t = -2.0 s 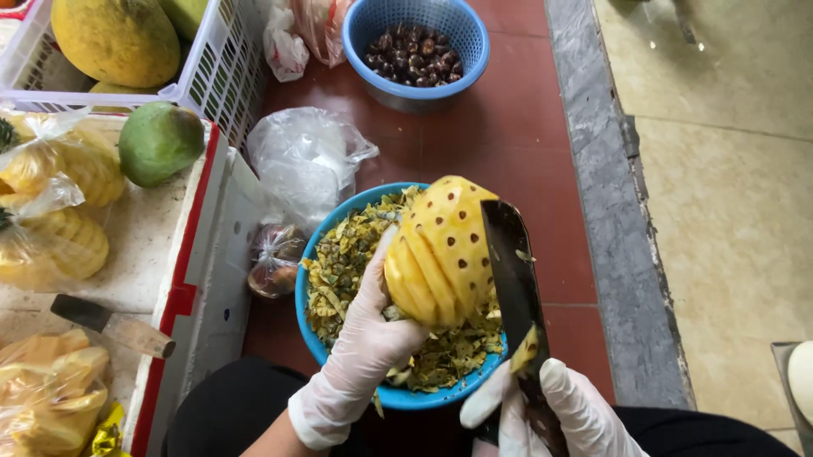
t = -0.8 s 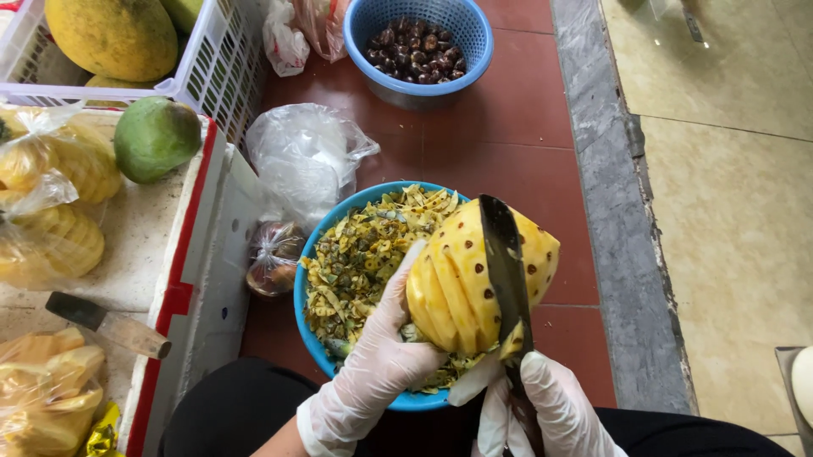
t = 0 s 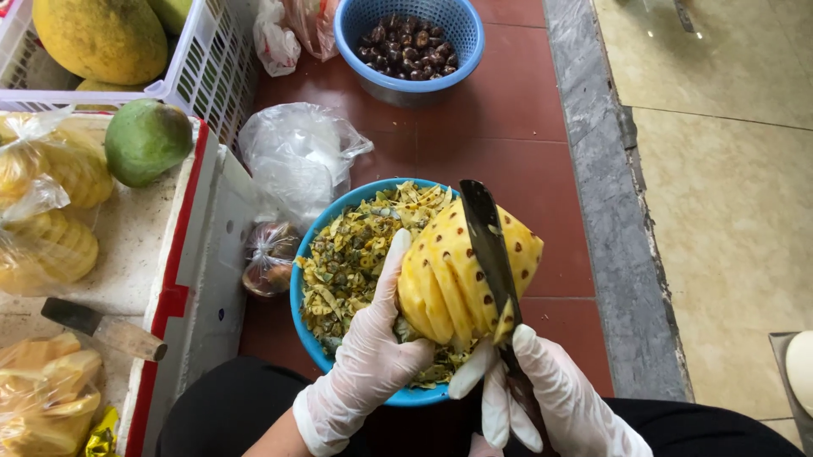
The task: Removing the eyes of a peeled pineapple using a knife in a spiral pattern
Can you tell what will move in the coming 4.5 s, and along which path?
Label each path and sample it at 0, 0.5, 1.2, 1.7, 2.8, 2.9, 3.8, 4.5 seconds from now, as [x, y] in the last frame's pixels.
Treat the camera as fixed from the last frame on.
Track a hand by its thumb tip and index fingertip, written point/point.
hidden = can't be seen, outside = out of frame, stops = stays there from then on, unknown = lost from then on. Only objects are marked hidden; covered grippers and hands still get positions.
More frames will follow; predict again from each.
peeled pineapple: [466, 272] [442, 251] [449, 255] [457, 260] [450, 258] [449, 258] [457, 264] [444, 248]
large dark-bladed knife: [503, 305] [471, 322] [482, 322] [487, 301] [515, 310] [514, 310] [514, 301] [470, 311]
left hand: [427, 343]/[396, 231] [414, 328]/[379, 226] [442, 326]/[390, 227] [442, 322]/[386, 224] [431, 333]/[409, 234] [430, 334]/[406, 234] [444, 324]/[401, 230] [419, 312]/[375, 220]
right hand: [521, 328]/[453, 390] [481, 369]/[468, 381] [489, 367]/[491, 358] [489, 329]/[475, 349] [538, 327]/[462, 389] [536, 328]/[462, 389] [534, 313]/[461, 382] [476, 345]/[464, 369]

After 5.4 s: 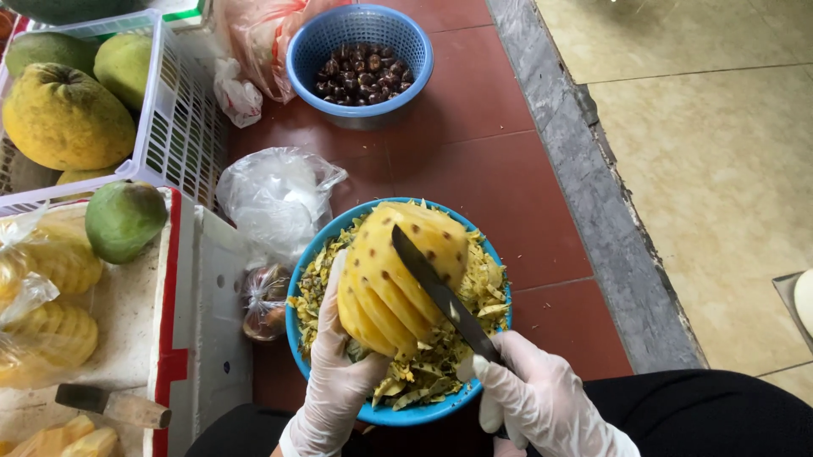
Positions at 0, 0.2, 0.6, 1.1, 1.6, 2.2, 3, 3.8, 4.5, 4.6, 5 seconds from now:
peeled pineapple: [401, 278] [417, 284] [427, 292] [405, 276] [405, 281] [420, 286] [404, 270] [402, 280] stops
large dark-bladed knife: [464, 322] [466, 312] [477, 301] [491, 316] [485, 313] [494, 300] [488, 320] [462, 309] [501, 308] stops
left hand: [396, 339]/[367, 284] [412, 347]/[351, 265] [417, 352]/[343, 269] [407, 345]/[360, 265] [408, 351]/[362, 266] [408, 349]/[364, 261] [383, 355]/[357, 255] [403, 350]/[353, 254] [407, 342]/[347, 250] [407, 340]/[348, 249] [410, 342]/[358, 248]
right hand: [472, 359]/[472, 375] [472, 350]/[470, 359] [478, 333]/[472, 360] [511, 331]/[448, 400] [507, 320]/[446, 400] [514, 313]/[447, 392] [514, 332]/[479, 367] [474, 350]/[467, 372] [522, 311]/[465, 396] stops

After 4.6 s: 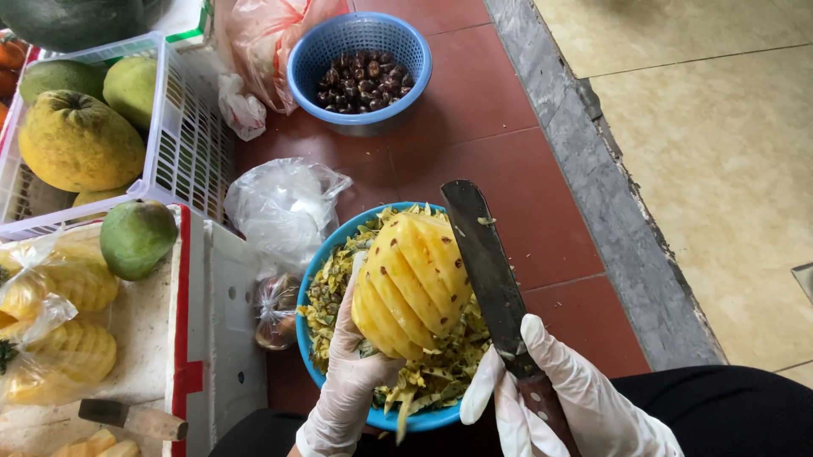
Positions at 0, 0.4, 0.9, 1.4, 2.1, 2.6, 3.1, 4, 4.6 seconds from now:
peeled pineapple: [409, 284] [408, 286] [442, 304] [410, 275] [405, 275] [411, 282] [405, 280] [406, 284] [422, 287]
large dark-bladed knife: [504, 316] [503, 314] [530, 295] [468, 321] [464, 323] [460, 308] [494, 320] [484, 320] [484, 305]
left hand: [413, 349]/[352, 260] [416, 351]/[361, 259] [429, 368]/[388, 268] [390, 348]/[403, 298] [381, 351]/[399, 304] [394, 367]/[386, 287] [379, 354]/[409, 322] [378, 357]/[407, 313] [394, 367]/[405, 291]
right hand: [526, 317]/[471, 411] [527, 314]/[473, 408] [550, 288]/[488, 389] [479, 359]/[485, 372] [476, 362]/[484, 383] [466, 337]/[463, 366] [517, 334]/[464, 413] [506, 337]/[462, 400] [498, 306]/[451, 390]

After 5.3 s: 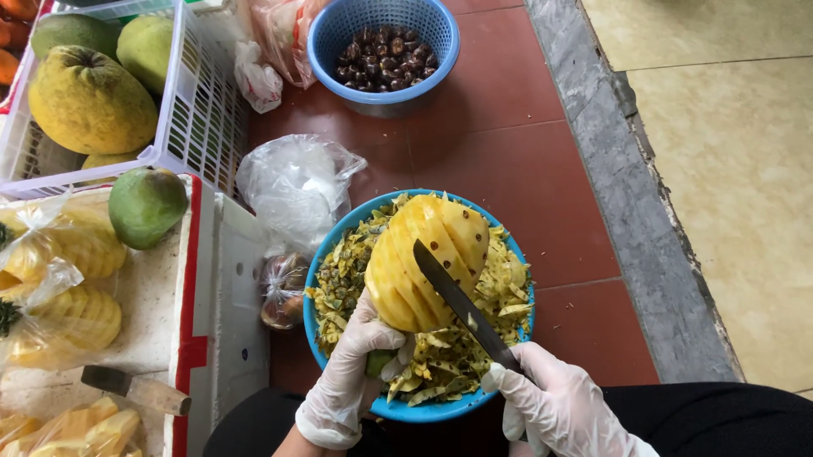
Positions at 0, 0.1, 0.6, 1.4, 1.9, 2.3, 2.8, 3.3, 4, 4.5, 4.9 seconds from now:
peeled pineapple: [426, 263] [427, 264] [428, 264] [436, 271] [435, 272] [446, 282] [432, 262] [427, 257] [429, 258] [429, 257] [432, 263]
large dark-bladed knife: [480, 329] [481, 330] [475, 323] [501, 321] [500, 322] [498, 316] [499, 327] [465, 335] [462, 325] [461, 307] [484, 330]
left hand: [400, 338]/[407, 275] [400, 339]/[406, 276] [403, 341]/[404, 270] [403, 345]/[422, 282] [399, 344]/[419, 281] [409, 351]/[421, 278] [408, 332]/[413, 278] [403, 326]/[414, 285] [406, 330]/[415, 280] [415, 344]/[405, 263] [399, 333]/[420, 287]
right hand: [488, 367]/[493, 382] [488, 368]/[494, 385] [486, 360]/[488, 387] [522, 339]/[469, 411] [522, 339]/[470, 413] [510, 322]/[459, 403] [509, 349]/[487, 394] [472, 373]/[483, 388] [467, 357]/[470, 373] [471, 342]/[466, 380] [506, 344]/[462, 418]

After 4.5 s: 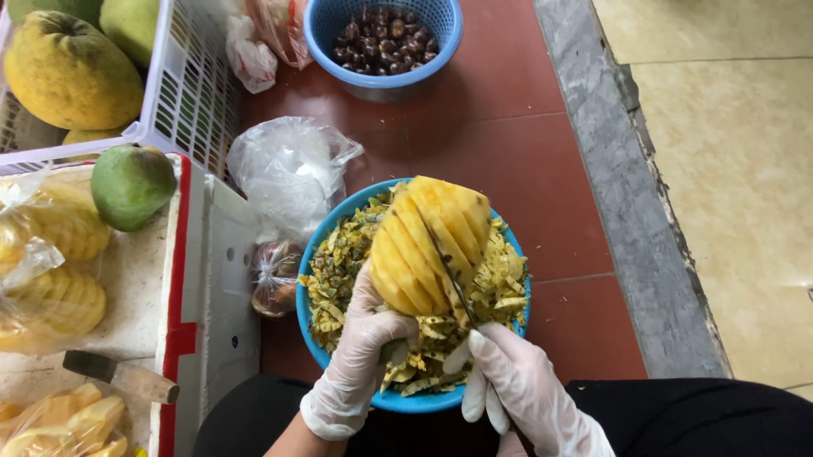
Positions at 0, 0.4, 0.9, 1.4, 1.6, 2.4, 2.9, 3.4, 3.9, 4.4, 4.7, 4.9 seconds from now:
peeled pineapple: [429, 246] [432, 253] [429, 254] [442, 269] [436, 265] [398, 250] [389, 296] [446, 332] [479, 314] [424, 277] [410, 274] [408, 278]
large dark-bladed knife: [461, 298] [484, 322] [478, 321] [478, 312] [470, 306] [498, 283] [478, 315] [478, 276] [573, 287] [475, 371] [468, 372] [468, 371]
left hand: [413, 334]/[404, 252] [398, 323]/[419, 277] [393, 324]/[417, 278] [402, 339]/[424, 273] [399, 335]/[421, 276] [379, 321]/[385, 276] [380, 360]/[373, 302] [402, 418]/[423, 350] [444, 412]/[365, 265] [443, 396]/[353, 260] [428, 391]/[334, 267] [430, 382]/[330, 269]
right hand: [470, 334]/[464, 372] [507, 336]/[459, 410] [499, 340]/[456, 399] [493, 326]/[439, 398] [485, 318]/[437, 386] [505, 288]/[459, 306] [483, 287]/[449, 275] [489, 277]/[453, 322] [616, 298]/[543, 373] [491, 427]/[492, 420] [485, 426]/[486, 410] [485, 422]/[489, 412]

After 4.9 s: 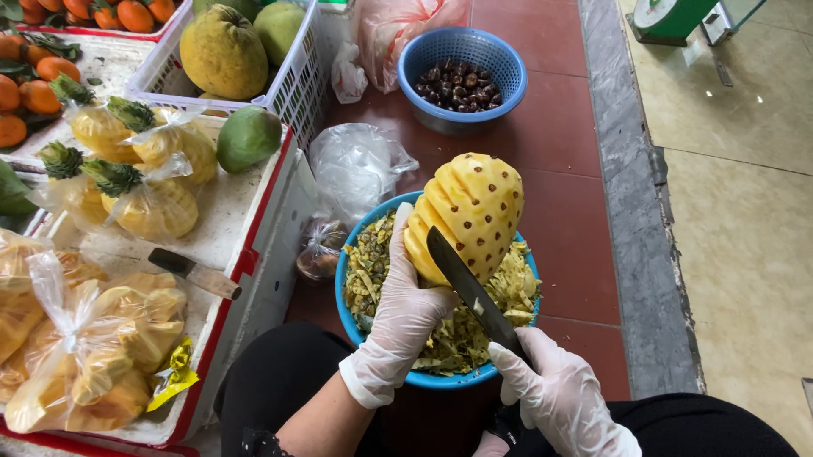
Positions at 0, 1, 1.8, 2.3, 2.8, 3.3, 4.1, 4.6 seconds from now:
peeled pineapple: [464, 221] [466, 229] [480, 240] [471, 241] [474, 232] [479, 234] stops
large dark-bladed knife: [486, 314] [503, 317] [501, 309] [530, 287] [501, 311] [498, 302] [522, 306] [517, 295]
left hand: [462, 297]/[407, 207] [446, 301]/[409, 205] [451, 308]/[423, 213] [445, 310]/[423, 210] [451, 300]/[420, 205] [447, 301]/[417, 205] [456, 301]/[430, 210] [460, 296]/[432, 206]
right hand: [493, 347]/[494, 354] [523, 333]/[462, 385] [515, 316]/[465, 379] [546, 307]/[473, 357] [505, 346]/[499, 363] [503, 337]/[495, 353] [542, 323]/[478, 382] [535, 307]/[471, 371]

